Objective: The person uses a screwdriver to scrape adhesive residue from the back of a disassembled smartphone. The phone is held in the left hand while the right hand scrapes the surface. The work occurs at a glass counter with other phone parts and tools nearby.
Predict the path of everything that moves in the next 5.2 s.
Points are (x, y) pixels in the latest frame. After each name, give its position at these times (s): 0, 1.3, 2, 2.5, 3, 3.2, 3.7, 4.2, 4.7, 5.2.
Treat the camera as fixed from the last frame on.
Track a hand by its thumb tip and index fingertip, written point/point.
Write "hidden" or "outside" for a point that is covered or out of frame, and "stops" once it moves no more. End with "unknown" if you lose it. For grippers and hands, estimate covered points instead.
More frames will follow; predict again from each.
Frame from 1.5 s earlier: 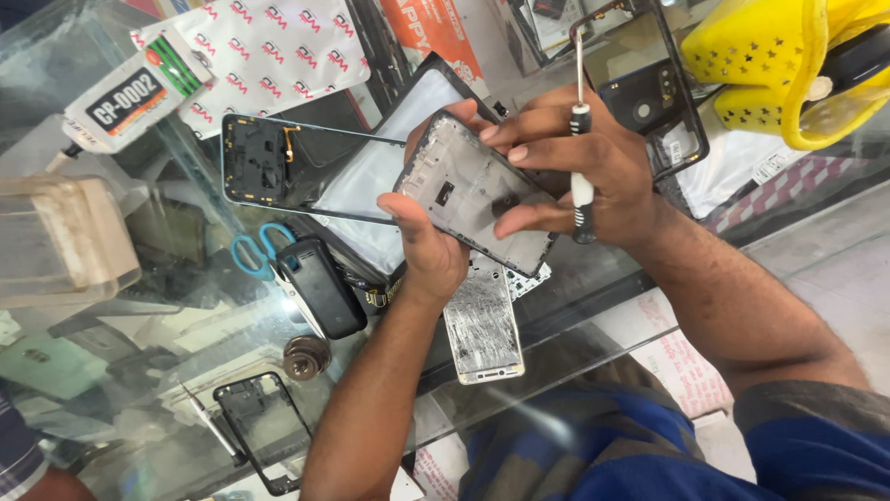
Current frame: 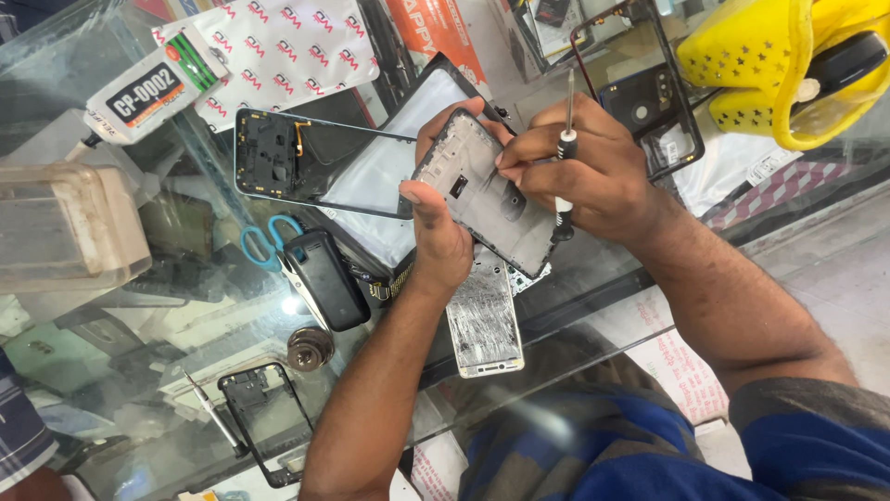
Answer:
gray phone chassis with black rim: (484, 192) (493, 200) (461, 206) (452, 208) (456, 196) (456, 195) (451, 191) (461, 194) (460, 189) (463, 212)
black and white screwdriver: (566, 164) (646, 90) (678, 56) (574, 136) (571, 150) (561, 159) (550, 169) (563, 154) (558, 158) (544, 176)
left hand: (399, 200)/(472, 117) (383, 200)/(470, 116) (330, 200)/(451, 126) (322, 218)/(456, 143) (330, 215)/(449, 127) (334, 214)/(449, 125) (337, 214)/(446, 122) (362, 212)/(444, 122) (409, 229)/(447, 128) (429, 255)/(451, 141)
right hand: (506, 182)/(529, 181) (587, 75)/(606, 64) (695, 49)/(611, 60) (553, 128)/(545, 77) (554, 150)/(523, 113) (529, 155)/(515, 127) (518, 169)/(503, 142) (523, 141)/(527, 126) (520, 127)/(524, 110) (506, 135)/(506, 131)

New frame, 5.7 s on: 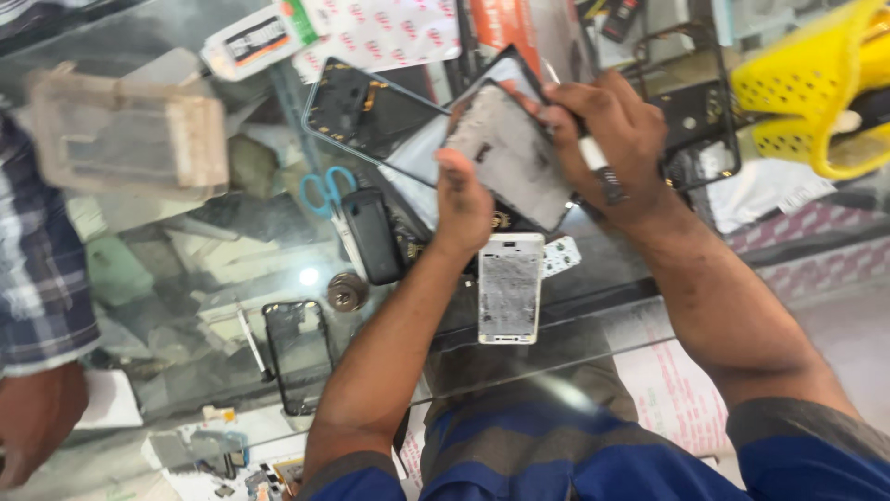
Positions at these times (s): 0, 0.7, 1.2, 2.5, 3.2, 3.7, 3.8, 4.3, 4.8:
gray phone chassis with black rim: (508, 157) (523, 144) (523, 176) (491, 179) (500, 163) (475, 204) (474, 201) (486, 174) (499, 166)
black and white screwdriver: (584, 139) (638, 113) outside outside outside (662, 286) (602, 231) (573, 210) (585, 206)
left hand: (441, 167)/(505, 100) (442, 121)/(506, 75) (466, 144)/(505, 101) (455, 150)/(480, 114) (452, 149)/(480, 101) (392, 176)/(482, 169) (387, 170)/(487, 160) (405, 155)/(507, 153) (441, 157)/(512, 141)
right hand: (552, 107)/(558, 100) (605, 120)/(615, 76) (707, 472)/(746, 462) (708, 478)/(699, 475) outside (646, 278)/(601, 240) (589, 226)/(559, 199) (540, 192)/(543, 180) (545, 181)/(550, 175)

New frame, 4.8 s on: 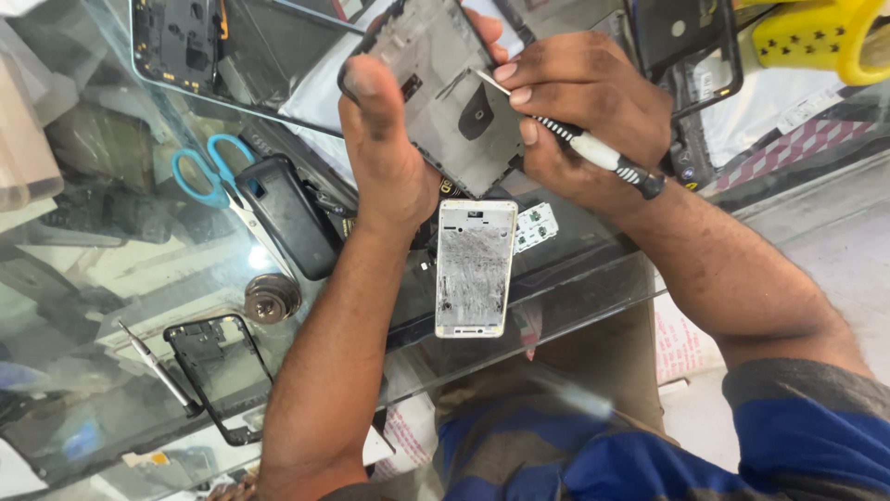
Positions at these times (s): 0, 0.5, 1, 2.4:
gray phone chassis with black rim: (445, 90) (460, 101) (457, 118) (428, 104)
black and white screwdriver: (577, 139) (583, 148) (579, 127) (551, 139)
left hand: (347, 87)/(460, 47) (393, 70)/(460, 83) (367, 84)/(404, 74) (362, 88)/(433, 79)
right hand: (515, 106)/(523, 97) (525, 118)/(529, 112) (539, 110)/(517, 102) (494, 108)/(491, 105)

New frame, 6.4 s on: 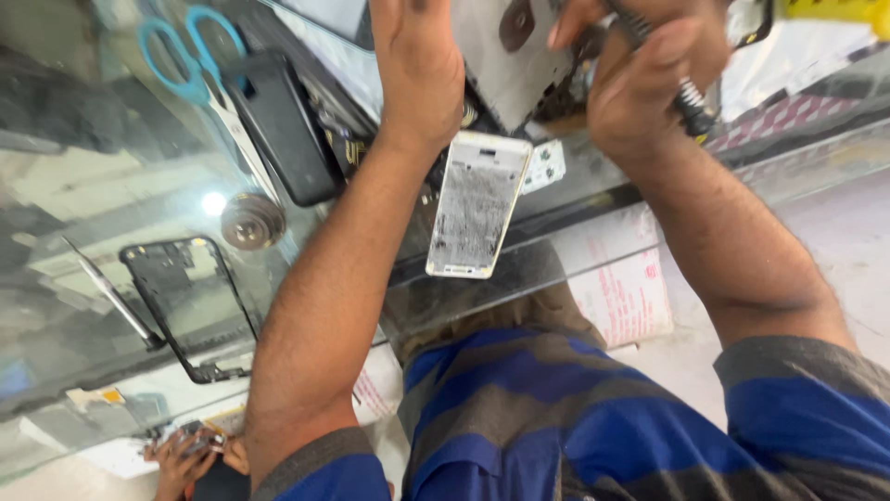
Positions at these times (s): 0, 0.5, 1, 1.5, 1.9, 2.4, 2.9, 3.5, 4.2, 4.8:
gray phone chassis with black rim: (501, 39) (498, 4) outside outside outside outside outside outside outside outside
black and white screwdriver: (661, 56) (593, 62) (603, 52) (592, 69) (595, 65) (616, 50) (623, 51) (649, 40) (654, 52) (648, 58)
left hand: (440, 3)/outside outside outside outside outside outside outside outside outside outside
right hand: (685, 54)/(593, 18) (563, 32)/outside (546, 22)/outside (531, 36)/(547, 22) (541, 27)/(552, 17) (561, 13)/outside (562, 17)/(576, 1) (594, 13)/outside (591, 12)/(606, 2) (590, 19)/(601, 9)

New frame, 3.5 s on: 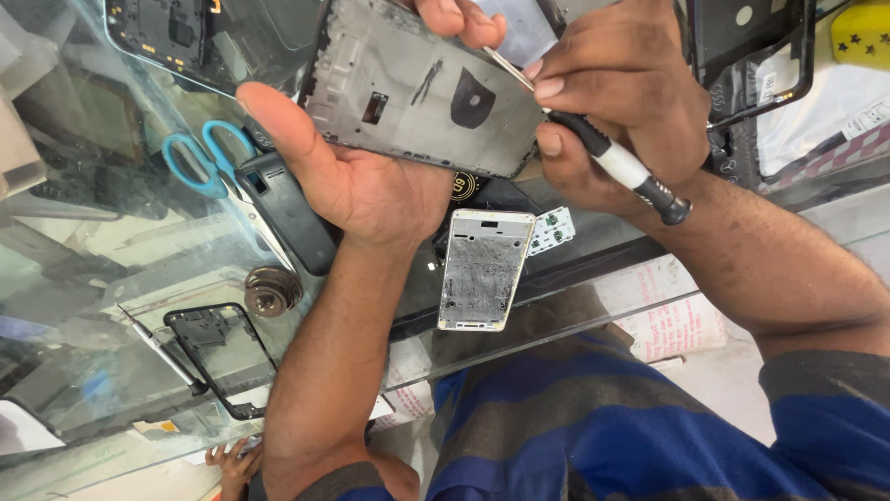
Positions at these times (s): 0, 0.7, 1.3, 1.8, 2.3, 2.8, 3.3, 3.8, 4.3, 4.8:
gray phone chassis with black rim: (431, 88) (441, 97) (443, 97) (447, 96) (437, 87) (412, 81) (415, 86) (420, 85) (425, 89) (431, 91)
black and white screwdriver: (595, 143) (606, 150) (602, 151) (606, 148) (614, 155) (569, 170) (557, 168) (560, 167) (559, 168) (563, 160)
left hand: (235, 113)/(417, 53) (253, 136)/(411, 34) (249, 138)/(409, 34) (249, 141)/(407, 26) (240, 121)/(393, 33) (241, 108)/(366, 38) (245, 119)/(379, 48) (236, 127)/(368, 40) (243, 148)/(373, 30) (244, 157)/(403, 36)
right hand: (534, 121)/(553, 91) (534, 115)/(549, 103) (537, 116)/(546, 108) (537, 119)/(550, 110) (548, 125)/(550, 115) (502, 146)/(510, 143) (487, 142)/(498, 138) (491, 136)/(501, 135) (495, 140)/(501, 140) (500, 131)/(504, 130)

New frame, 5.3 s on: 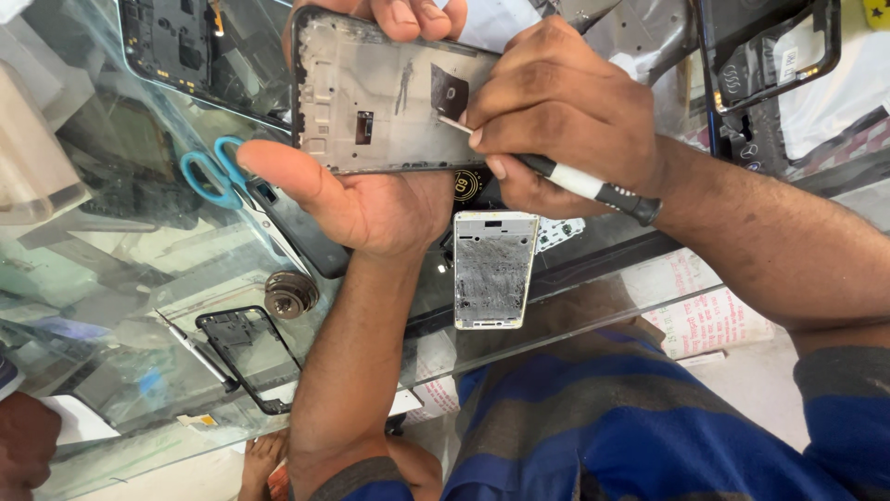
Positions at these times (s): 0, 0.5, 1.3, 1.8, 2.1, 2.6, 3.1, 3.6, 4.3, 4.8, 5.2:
gray phone chassis with black rim: (410, 95) (410, 96) (445, 116) (445, 112) (447, 114) (455, 121) (443, 118) (464, 127) (452, 121) (404, 86) (399, 78)
black and white screwdriver: (549, 168) (559, 149) (564, 115) (564, 120) (560, 126) (562, 124) (574, 108) (570, 120) (577, 101) (578, 110) (578, 140)
left hand: (232, 175)/(366, 32) (232, 177)/(363, 34) (294, 207)/(414, 52) (309, 217)/(417, 52) (318, 224)/(416, 58) (335, 244)/(418, 66) (329, 248)/(392, 64) (367, 255)/(403, 67) (364, 222)/(389, 66) (300, 177)/(315, 39) (315, 164)/(315, 43)
right hand: (486, 145)/(488, 142) (489, 126)/(492, 125) (473, 133)/(498, 107) (490, 127)/(503, 112) (488, 141)/(494, 121) (486, 109)/(510, 125) (486, 106)/(521, 102) (492, 97)/(520, 119) (503, 90)/(530, 104) (501, 103)/(523, 114) (491, 130)/(523, 140)

